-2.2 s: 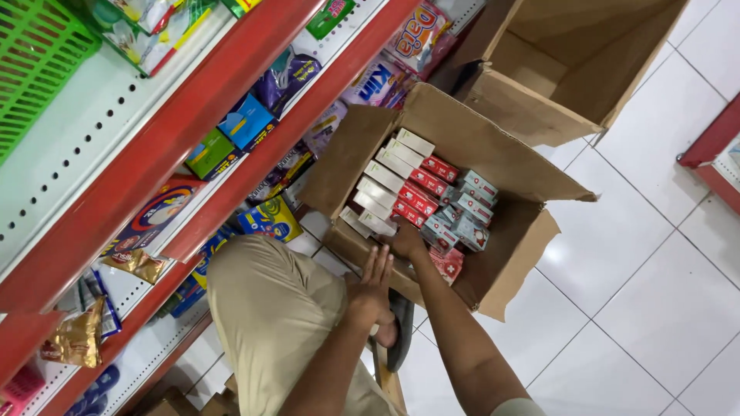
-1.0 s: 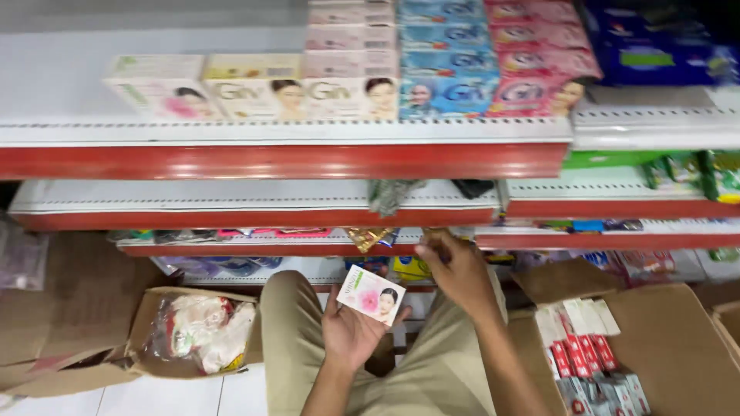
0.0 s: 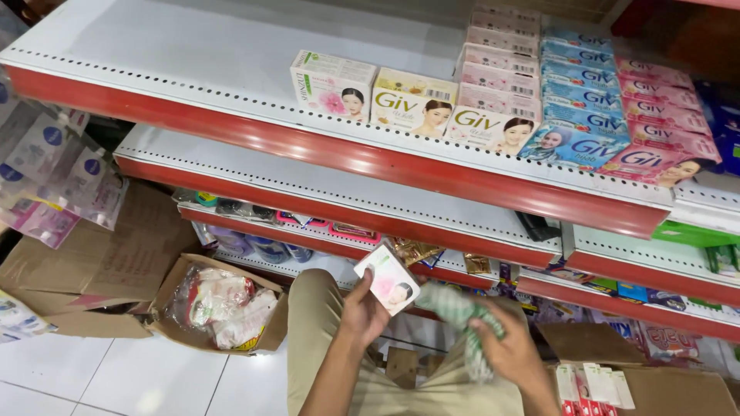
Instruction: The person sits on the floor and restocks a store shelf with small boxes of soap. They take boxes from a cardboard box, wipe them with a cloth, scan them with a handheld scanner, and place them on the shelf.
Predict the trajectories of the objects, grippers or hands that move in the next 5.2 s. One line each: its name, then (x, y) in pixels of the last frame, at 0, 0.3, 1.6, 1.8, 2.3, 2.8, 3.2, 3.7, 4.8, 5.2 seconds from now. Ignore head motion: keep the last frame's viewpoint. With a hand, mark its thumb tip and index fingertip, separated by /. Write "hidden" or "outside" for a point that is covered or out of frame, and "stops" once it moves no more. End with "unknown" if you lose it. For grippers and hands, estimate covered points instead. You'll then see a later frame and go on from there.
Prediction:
white soap box with pink flower: (387, 280) (390, 281) (399, 280) (396, 276) (388, 266) (402, 258) (394, 246) (411, 248) (417, 242) (418, 242)
green checked cloth: (460, 317) (427, 305) (469, 282) (402, 288) (457, 219) (471, 228) stops
black handheld barcode scanner: (538, 226) (538, 226) (538, 226) (538, 226) (538, 226) (525, 248) (516, 262) (437, 350) (471, 322) (504, 288)
left hand: (363, 270)/(388, 257) (374, 268)/(398, 256) (396, 284)/(393, 258) (422, 285)/(413, 252) (359, 264)/(393, 245) (377, 257)/(388, 251) (379, 254)/(388, 238) (419, 258)/(413, 222) (424, 256)/(414, 219) (412, 250)/(395, 219)
right hand: (464, 327)/(456, 306) (431, 315)/(424, 283) (472, 287)/(470, 256) (430, 319)/(402, 287) (480, 236)/(470, 212) (508, 207)/(526, 185) (504, 279)/(501, 279) (420, 384)/(421, 345) (456, 345)/(456, 328) (512, 215)/(528, 201)

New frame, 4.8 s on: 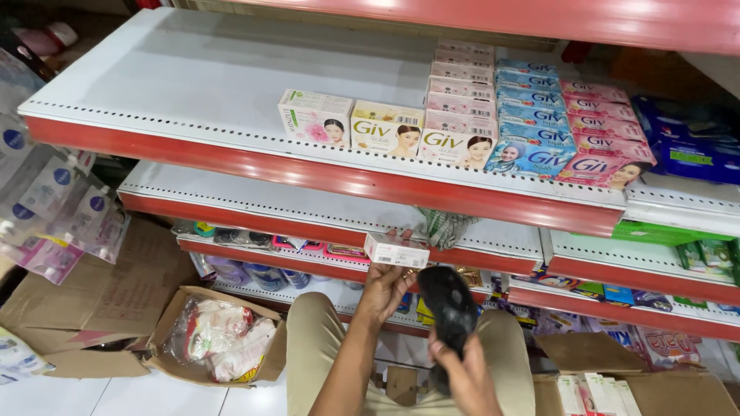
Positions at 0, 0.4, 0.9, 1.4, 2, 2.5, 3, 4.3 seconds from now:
white soap box with pink flower: (397, 251) (397, 250) (386, 263) (333, 191) (311, 178) (323, 155) (331, 149) (335, 143)
black handheld barcode scanner: (447, 318) (479, 282) (515, 239) stops
left hand: (403, 263)/(393, 230) (391, 258)/(374, 231) (359, 249)/(365, 234) (312, 223)/(289, 199) (307, 185)/(286, 134) (316, 169)/(284, 134) (316, 165)/(291, 123) (330, 155)/(297, 119)
right hand: (437, 345)/(437, 330) (482, 221)/(495, 208) (407, 291)/(413, 247) (353, 222)/(372, 177) (338, 196)/(345, 166) (350, 173)/(365, 148) (358, 163)/(369, 153) (359, 157)/(366, 154)

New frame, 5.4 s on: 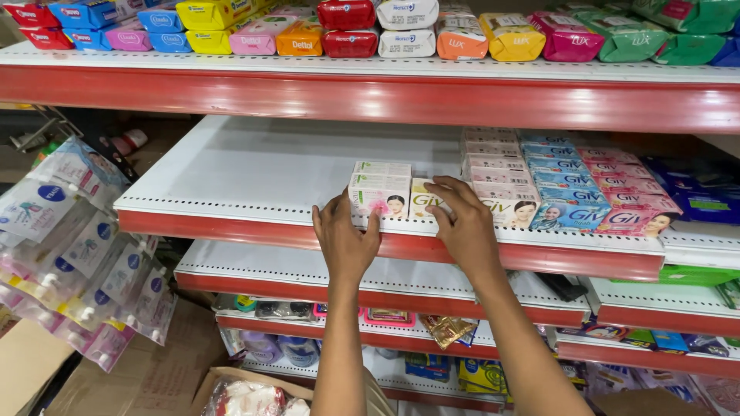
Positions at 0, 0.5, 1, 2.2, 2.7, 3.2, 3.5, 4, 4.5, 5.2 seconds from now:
white soap box with pink flower: (379, 199) (379, 198) (354, 192) stops
white soap box with pink flower: hidden hidden hidden outside outside (466, 371) (408, 344) (392, 339) (429, 398) (428, 395)
green checked cloth: (485, 280) (485, 280) (485, 280) (485, 280) (485, 280) (485, 280) (447, 284) (414, 358) (432, 354) (441, 349)
left hand: (376, 215)/(351, 187) (377, 216)/(352, 189) (377, 218)/(334, 179) outside outside (435, 351)/(459, 342) (373, 347)/(396, 324) (375, 343)/(406, 327) (433, 377)/(436, 360) (407, 343)/(427, 333)
right hand: (428, 207)/(427, 183) (427, 210)/(427, 185) (472, 276)/(479, 249) outside outside (532, 385)/(510, 366) (427, 267)/(435, 250) (427, 393)/(403, 357) (442, 363)/(428, 337) (448, 365)/(439, 327)

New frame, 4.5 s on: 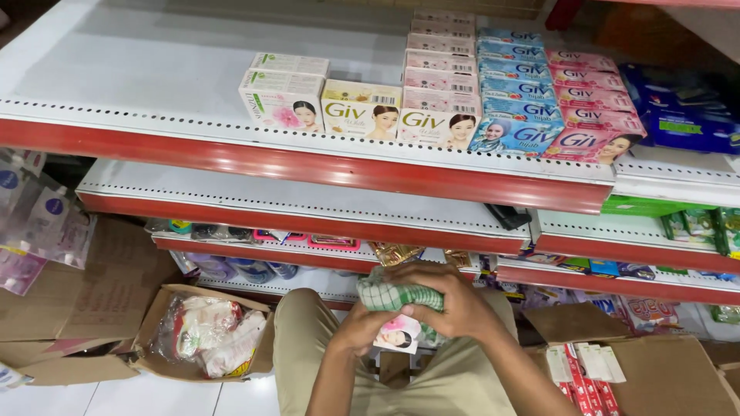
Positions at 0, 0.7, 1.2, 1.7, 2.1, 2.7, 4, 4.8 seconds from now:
white soap box with pink flower: (397, 332) (395, 330) (377, 295) (367, 255) (389, 257) (400, 253) (432, 230) (409, 229)
green checked cloth: (399, 297) (411, 294) (411, 300) (433, 218) (421, 222) stops
black handheld barcode scanner: (509, 216) (509, 216) (509, 216) (509, 216) (509, 216) (509, 216) (464, 305) (504, 221)
left hand: (401, 313)/(406, 294) (376, 280)/(398, 267) (347, 295)/(366, 269) (346, 259)/(337, 254) (370, 264)/(370, 253) (396, 282)/(381, 250) (416, 252)/(411, 217) (406, 252)/(386, 224)
right hand: (409, 307)/(396, 278) (415, 313)/(408, 270) (413, 298)/(402, 292) (418, 203)/(436, 185) (399, 286)/(404, 230) (452, 227)/(460, 220) (444, 333)/(452, 332) (491, 220)/(509, 198)

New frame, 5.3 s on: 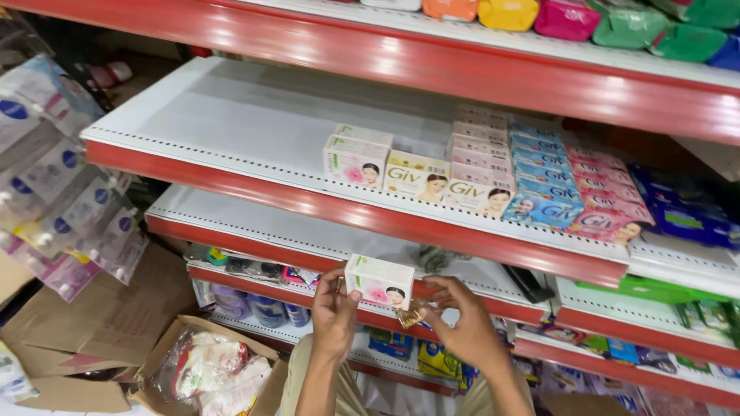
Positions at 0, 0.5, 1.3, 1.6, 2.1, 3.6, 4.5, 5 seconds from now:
white soap box with pink flower: (379, 282) (352, 195) (354, 190) (354, 186) (358, 182) (363, 176) stops
left hand: (361, 293)/(349, 270) (332, 205)/(320, 189) (339, 201)/(323, 183) (338, 196)/(323, 179) (344, 192)/(328, 173) (373, 188)/(332, 133) (374, 187)/(342, 137) (377, 186)/(342, 137)
right hand: (423, 310)/(427, 284) (376, 214)/(391, 197) (377, 211)/(389, 199) (375, 206)/(387, 200) (380, 200)/(389, 203) (421, 193)/(418, 177) (421, 193)/(419, 178) (418, 152)/(409, 130)

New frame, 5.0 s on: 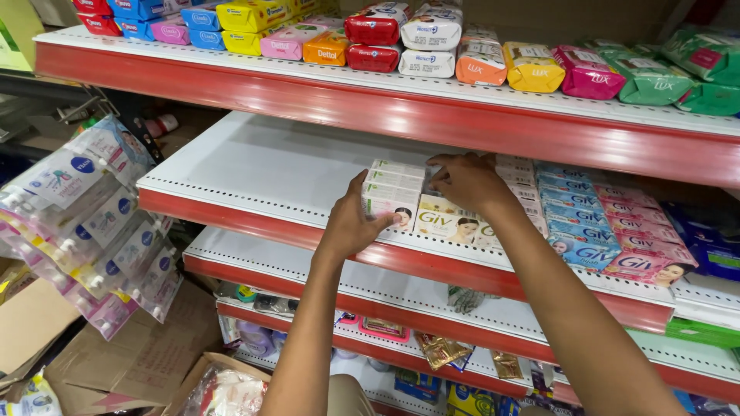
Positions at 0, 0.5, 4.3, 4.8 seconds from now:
left hand: (399, 219)/(365, 172) (373, 205)/(331, 155) unknown
right hand: (438, 185)/(428, 164) (479, 253)/(478, 218) outside outside

